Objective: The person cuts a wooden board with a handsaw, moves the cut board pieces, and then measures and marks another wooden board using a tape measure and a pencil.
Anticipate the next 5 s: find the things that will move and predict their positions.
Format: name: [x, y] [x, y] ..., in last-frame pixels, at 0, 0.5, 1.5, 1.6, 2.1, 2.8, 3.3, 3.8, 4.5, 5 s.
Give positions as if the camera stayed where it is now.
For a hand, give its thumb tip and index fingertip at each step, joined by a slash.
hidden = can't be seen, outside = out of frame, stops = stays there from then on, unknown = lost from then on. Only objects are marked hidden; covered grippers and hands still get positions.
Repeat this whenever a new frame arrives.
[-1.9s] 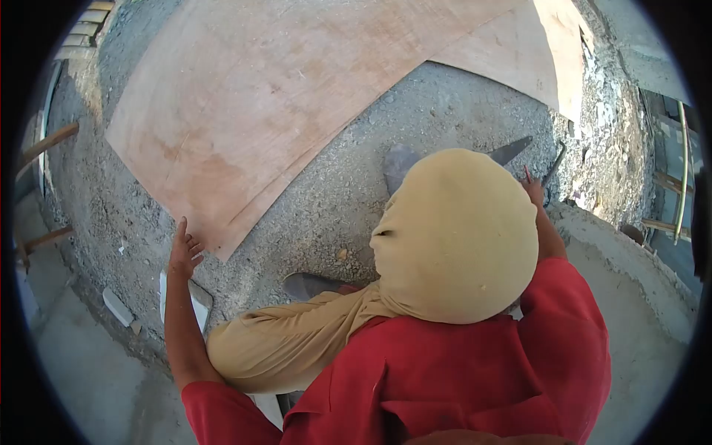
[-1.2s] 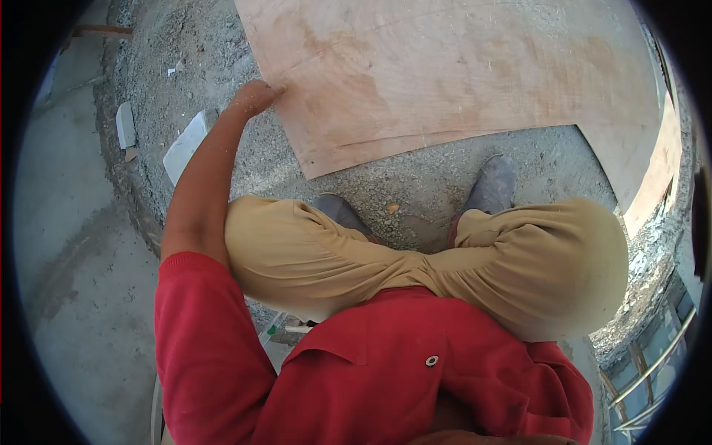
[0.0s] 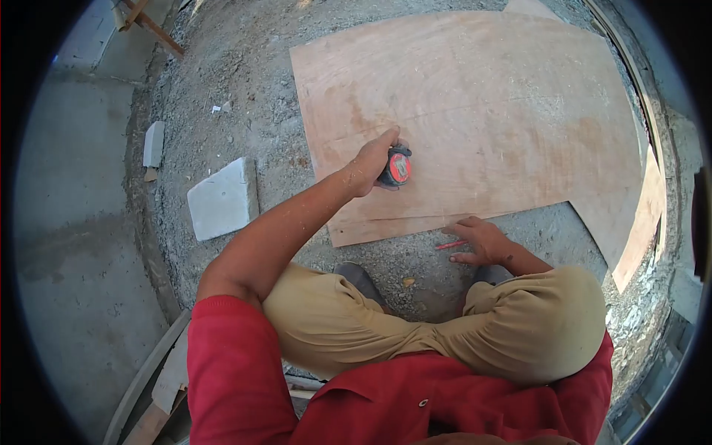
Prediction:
red and black tape measure: [396, 166] [449, 179] [467, 193] [469, 198] [531, 258] [498, 222] [496, 224] [502, 235] stops
large plywood sheet: [473, 117] [473, 117] [473, 117] [473, 117] [473, 117] [467, 142] [463, 145] [457, 148] [454, 144] [457, 141]
left hand: [399, 131]/[409, 152] [438, 146]/[454, 163] [461, 182]/[455, 185] [456, 181]/[449, 184] [318, 106]/[315, 116] [327, 151]/[306, 147] [332, 152]/[313, 146] [335, 157]/[307, 136] [322, 141]/[298, 119] [327, 141]/[299, 119]
right hand: [457, 253]/[449, 221] [446, 202]/[448, 152] [458, 205]/[455, 166] [462, 214]/[456, 175] [524, 259]/[527, 242] [489, 218]/[495, 216] [486, 221]/[497, 216] [490, 241]/[502, 225] stops

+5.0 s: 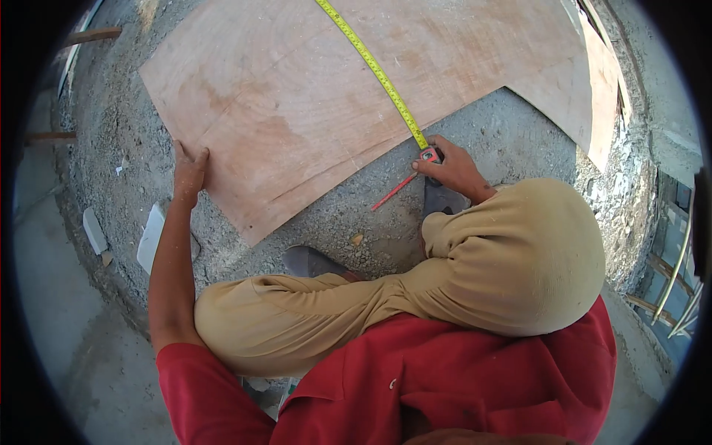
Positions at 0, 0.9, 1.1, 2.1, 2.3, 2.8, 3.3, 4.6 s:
red and black tape measure: [431, 156] [441, 147] [444, 116] [241, 28] [225, 31] [235, 23] hidden [257, 14]
large plywood sheet: [345, 72] [361, 52] [345, 60] [304, 124] [300, 118] stops
left hand: [206, 150]/[175, 143] [208, 180]/[220, 185] [202, 211]/[216, 211] [144, 222]/[135, 234] [132, 205]/[129, 215] [132, 197]/[125, 209] unknown
right hand: [416, 166]/[429, 146] [431, 156]/[423, 143] [435, 124]/[433, 117] [235, 39]/[237, 33] [232, 33]/[231, 29] [245, 22]/[230, 12] unknown

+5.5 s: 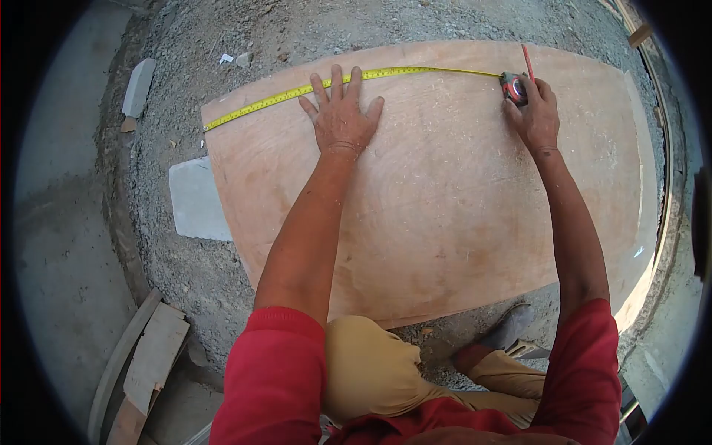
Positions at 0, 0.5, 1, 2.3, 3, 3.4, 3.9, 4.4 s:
red and black tape measure: [513, 88] [503, 57] [509, 63] [509, 63] [509, 63] [509, 63] [496, 105] [544, 232]
red pencil: [528, 67] [513, 33] [468, 39] [422, 58] [423, 58] [466, 59] [502, 111] [547, 252]
right hand: [514, 100]/[523, 77] [500, 66]/[510, 41] [479, 56]/[474, 46] [401, 60]/[401, 59] [400, 60]/[400, 61] [444, 44]/[442, 34] [494, 102]/[494, 95] [538, 241]/[539, 237]

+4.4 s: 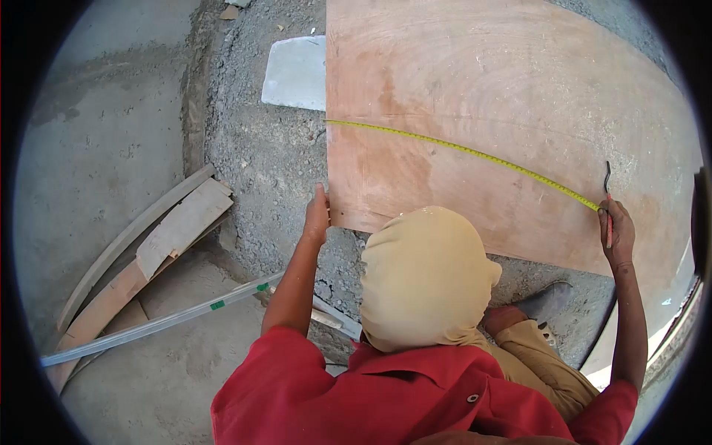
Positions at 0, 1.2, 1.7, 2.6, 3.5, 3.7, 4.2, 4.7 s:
red and black tape measure: [607, 214] [579, 201] [588, 215] [588, 215] [588, 215] [588, 215] [583, 211] [524, 185]
red pencil: [610, 222] [579, 206] [542, 172] [538, 174] [538, 171] [538, 167] [593, 219] [532, 194]
left hand: [322, 181]/[325, 188] [334, 84]/[326, 78] [345, 83]/[324, 80] [345, 84]/[327, 79] [343, 85]/[326, 80] [343, 86]/[326, 80] [348, 101]/[323, 95] [305, 242]/[299, 241]
right hand: [604, 208]/[605, 206] [571, 194]/[577, 181] [526, 158]/[525, 157] [520, 161]/[520, 157] [520, 160]/[520, 159] [520, 158]/[520, 156] [582, 223]/[588, 184] [534, 195]/[514, 155]

